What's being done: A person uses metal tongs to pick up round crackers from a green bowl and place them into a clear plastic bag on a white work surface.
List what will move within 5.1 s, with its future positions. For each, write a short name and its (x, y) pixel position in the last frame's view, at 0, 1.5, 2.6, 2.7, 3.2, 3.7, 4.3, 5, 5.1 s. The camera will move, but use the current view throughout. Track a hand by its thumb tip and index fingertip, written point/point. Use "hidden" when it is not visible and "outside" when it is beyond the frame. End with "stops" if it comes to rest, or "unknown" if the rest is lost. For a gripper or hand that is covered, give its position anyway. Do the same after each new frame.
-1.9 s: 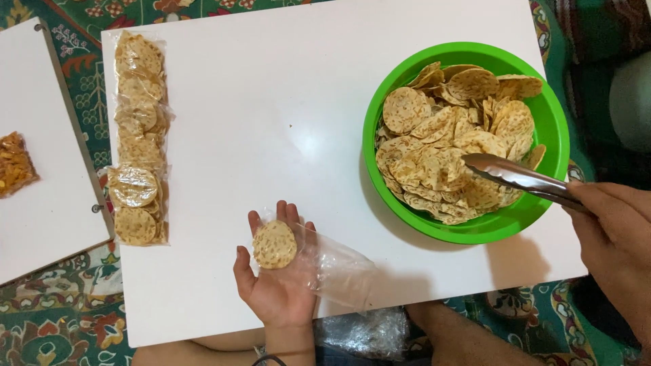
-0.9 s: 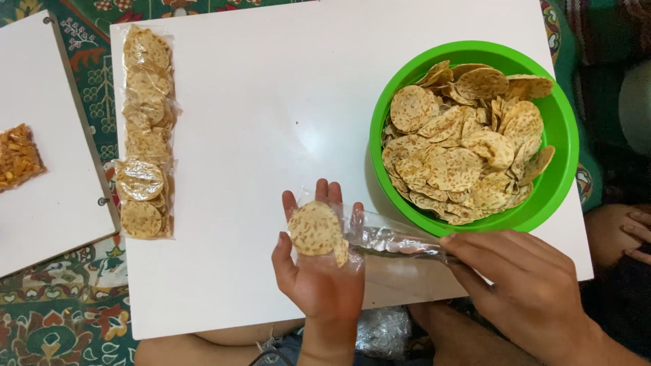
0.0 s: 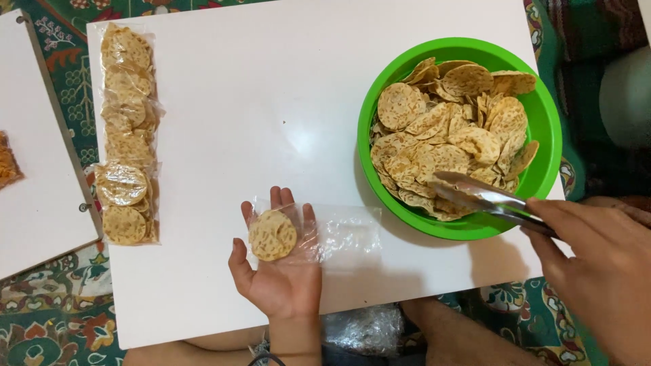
metal tongs: (498, 203) (492, 165) (448, 244) (449, 238) (445, 269) (404, 272) (409, 261) (394, 269) (397, 265)
clear plastic bag with a few crackers: (313, 234) (313, 240) (321, 238) (320, 236) (315, 239) (344, 250) (347, 244) (339, 249) (337, 246)
curved cracker: hidden (432, 161) (368, 245) (371, 238) (365, 257) (344, 247) (341, 237) (322, 241) (323, 241)
left hand: (239, 241)/(243, 203) (240, 246)/(244, 206) (246, 238)/(256, 196) (243, 238)/(252, 196) (251, 242)/(252, 194) (287, 244)/(291, 187) (337, 257)/(306, 183) (284, 224)/(280, 188) (279, 226)/(276, 189)
right hand: (538, 229)/(538, 203) (550, 185)/(526, 160) (499, 261)/(483, 239) (502, 254)/(485, 234) (472, 294)/(456, 263) (433, 308)/(413, 284) (439, 299)/(418, 264) (426, 305)/(407, 282) (426, 303)/(406, 279)

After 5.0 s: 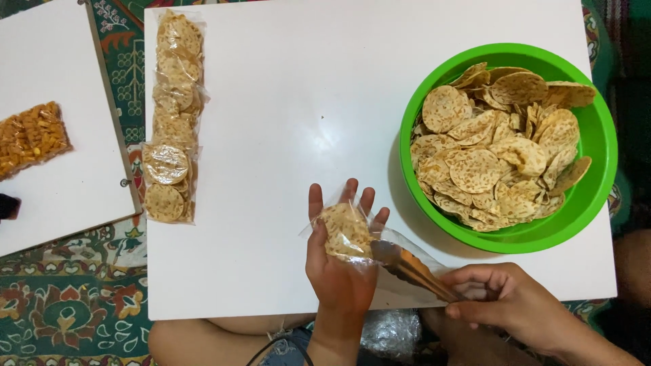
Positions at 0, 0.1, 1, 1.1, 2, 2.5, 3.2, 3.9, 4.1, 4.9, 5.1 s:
metal tongs: (422, 276) (426, 272) (410, 283) (407, 282) (409, 284) (434, 274) (429, 280) (424, 281) (429, 280) (434, 276) (470, 283)
clear plastic bag with a few crackers: (373, 251) (372, 248) (375, 248) (371, 250) (378, 250) (368, 243) (364, 247) (368, 249) (364, 248) (365, 246) (353, 242)
left hand: (320, 220)/(318, 183) (315, 221)/(314, 184) (349, 222)/(328, 185) (340, 221)/(323, 183) (357, 234)/(336, 187) (332, 225)/(317, 185) (321, 225)/(305, 184) (297, 233)/(314, 186) (299, 222)/(310, 185) (310, 227)/(318, 183) (290, 228)/(303, 184)
right hand: (454, 317)/(435, 290) (455, 314)/(434, 287) (436, 322)/(417, 291) (444, 324)/(422, 288) (448, 321)/(424, 292) (464, 317)/(444, 281) (464, 323)/(441, 286) (458, 322)/(436, 286) (466, 323)/(441, 283) (462, 316)/(446, 283) (502, 321)/(487, 285)

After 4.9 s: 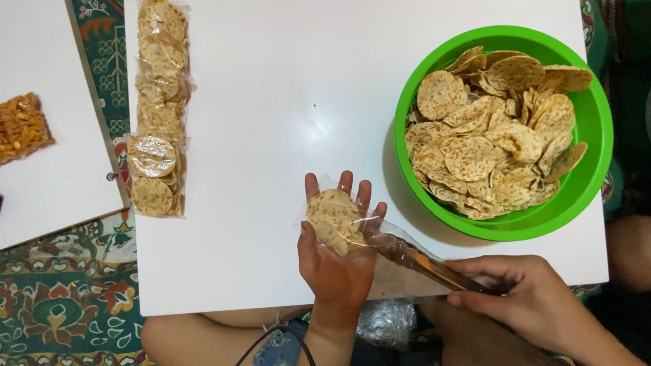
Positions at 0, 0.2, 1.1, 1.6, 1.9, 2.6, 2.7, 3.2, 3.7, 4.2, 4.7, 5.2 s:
metal tongs: (432, 266) (469, 273) (531, 173) (550, 199) (549, 192) (545, 188) (543, 183) (545, 186) (536, 193) (532, 191) (509, 201) (512, 260)
clear plastic bag with a few crackers: (363, 238) (350, 234) (344, 232) (346, 232) (344, 232) (342, 229) (341, 230) (341, 229) (341, 230) (343, 229) (341, 229) (328, 223)
round speckled cracker: hidden hidden hidden hidden hidden hidden hidden hidden hidden hidden (434, 152) (416, 217)
left hand: (306, 220)/(314, 174) (286, 222)/(299, 176) (277, 224)/(287, 182) (280, 223)/(290, 181) (278, 225)/(287, 181) (277, 223)/(284, 182) (276, 224)/(283, 183) (275, 224)/(283, 183) (277, 225)/(283, 184) (278, 224)/(285, 183) (275, 225)/(283, 184) (263, 222)/(271, 182)
right hand: (460, 306)/(444, 273) (500, 310)/(485, 275) (565, 209)/(559, 154) (583, 227)/(580, 188) (592, 216)/(586, 186) (562, 227)/(575, 183) (557, 220)/(573, 177) (566, 218)/(574, 182) (559, 237)/(559, 209) (557, 209)/(546, 208) (533, 224)/(519, 212) (564, 302)/(541, 275)

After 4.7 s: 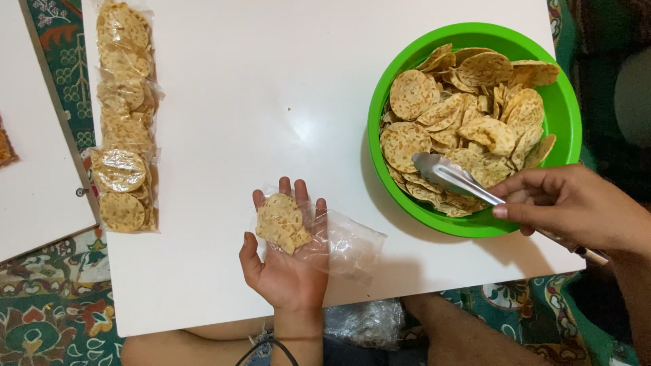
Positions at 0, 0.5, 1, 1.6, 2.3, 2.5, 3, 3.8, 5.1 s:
metal tongs: (483, 194) (490, 252) (428, 280) (425, 256) (401, 238) (400, 241) (394, 236) (398, 236) (404, 258)
clear plastic bag with a few crackers: (318, 234) (305, 228) (320, 237) (312, 231) (320, 226) (319, 225) (326, 219) (324, 221) (337, 224)
round speckled cracker: (409, 149) (396, 214) (340, 251) (346, 220) (328, 216) (325, 218) (318, 207) (320, 210) (327, 211)
left hand: (249, 234)/(257, 191) (237, 232)/(244, 189) (246, 235)/(257, 185) (254, 237)/(244, 196) (243, 244)/(242, 200) (239, 240)/(240, 197) (300, 221)/(269, 190) (304, 217)/(285, 187) (328, 232)/(287, 183)
right hand: (507, 216)/(494, 204) (540, 290)/(517, 265) (461, 309)/(447, 297) (442, 286)/(435, 255) (424, 259)/(426, 251) (423, 262)/(424, 253) (418, 254)/(418, 247) (431, 261)/(425, 245) (432, 292)/(415, 268)

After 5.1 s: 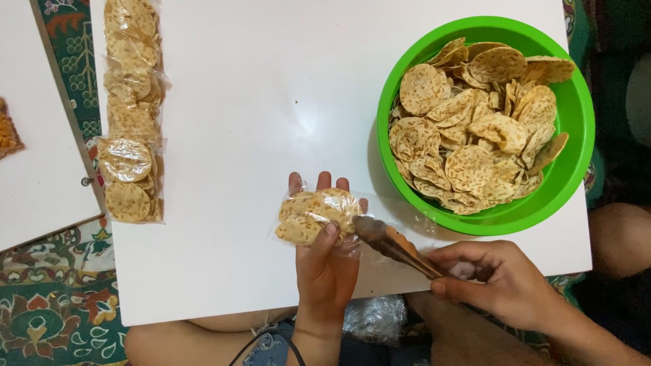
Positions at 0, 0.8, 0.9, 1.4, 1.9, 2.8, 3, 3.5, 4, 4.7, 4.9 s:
metal tongs: (412, 257) (396, 249) (393, 245) (391, 243) (458, 265) (543, 160) (536, 139) (539, 159) (497, 251) (515, 210) (515, 206)
clear plastic bag with a few crackers: (346, 222) (348, 226) (348, 226) (349, 224) (321, 220) (340, 242) (340, 244) (333, 241) (313, 224) stops
round speckled cracker: (335, 208) (327, 200) (325, 199) (324, 198) (287, 197) (310, 203) (311, 203) (304, 203) (277, 200) stops
oblong speckled cracker: (452, 106) (452, 106) (452, 106) (452, 106) (452, 106) (452, 106) (452, 106) (454, 126) (412, 232) (439, 152) (439, 152)
left hand: (337, 229)/(296, 179) (317, 214)/(311, 172) (328, 217)/(314, 173) (330, 216)/(308, 175) (283, 215)/(277, 175) (287, 224)/(295, 179) (288, 222)/(297, 178) (281, 222)/(291, 178) (250, 227)/(254, 182) stops
right hand: (440, 293)/(423, 268) (421, 287)/(407, 259) (420, 285)/(408, 262) (419, 286)/(409, 262) (480, 302)/(466, 264) (562, 186)/(575, 153) (555, 177)/(584, 127) (561, 193)/(579, 158) (520, 281)/(521, 243) (551, 242)/(553, 210) (546, 233)/(548, 204)

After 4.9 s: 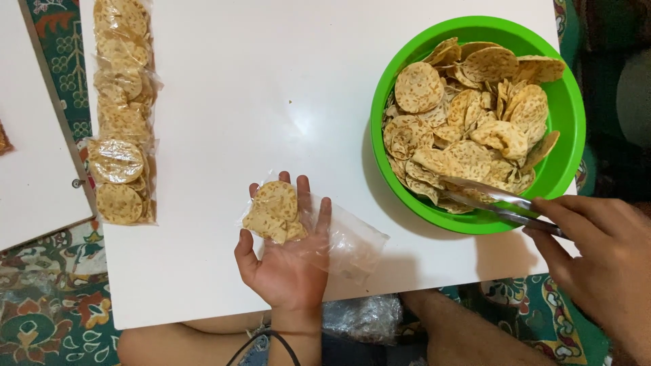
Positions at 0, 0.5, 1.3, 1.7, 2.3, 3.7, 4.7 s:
metal tongs: (509, 206) (518, 225) (437, 284) (414, 268) (405, 262) (451, 274) (468, 270)
clear plastic bag with a few crackers: (313, 227) (309, 226) (312, 227) (330, 225) (347, 230) (299, 217) (302, 216)
round speckled cracker: (276, 202) (268, 202) (273, 198) (303, 200) (319, 204) (266, 203) (271, 200)
round speckled cracker: hidden (431, 180) (356, 254) (336, 234) (337, 220) (371, 251) (373, 258)
left hand: (246, 232)/(254, 184) (241, 234)/(245, 185) (247, 239)/(246, 179) (278, 232)/(279, 175) (325, 214)/(300, 175) (252, 209)/(251, 186) (249, 210)/(267, 179)
right hand: (539, 233)/(542, 205) (547, 264)/(538, 228) (464, 303)/(445, 288) (438, 291)/(419, 278) (426, 285)/(407, 265) (470, 301)/(462, 275) (502, 283)/(502, 265)

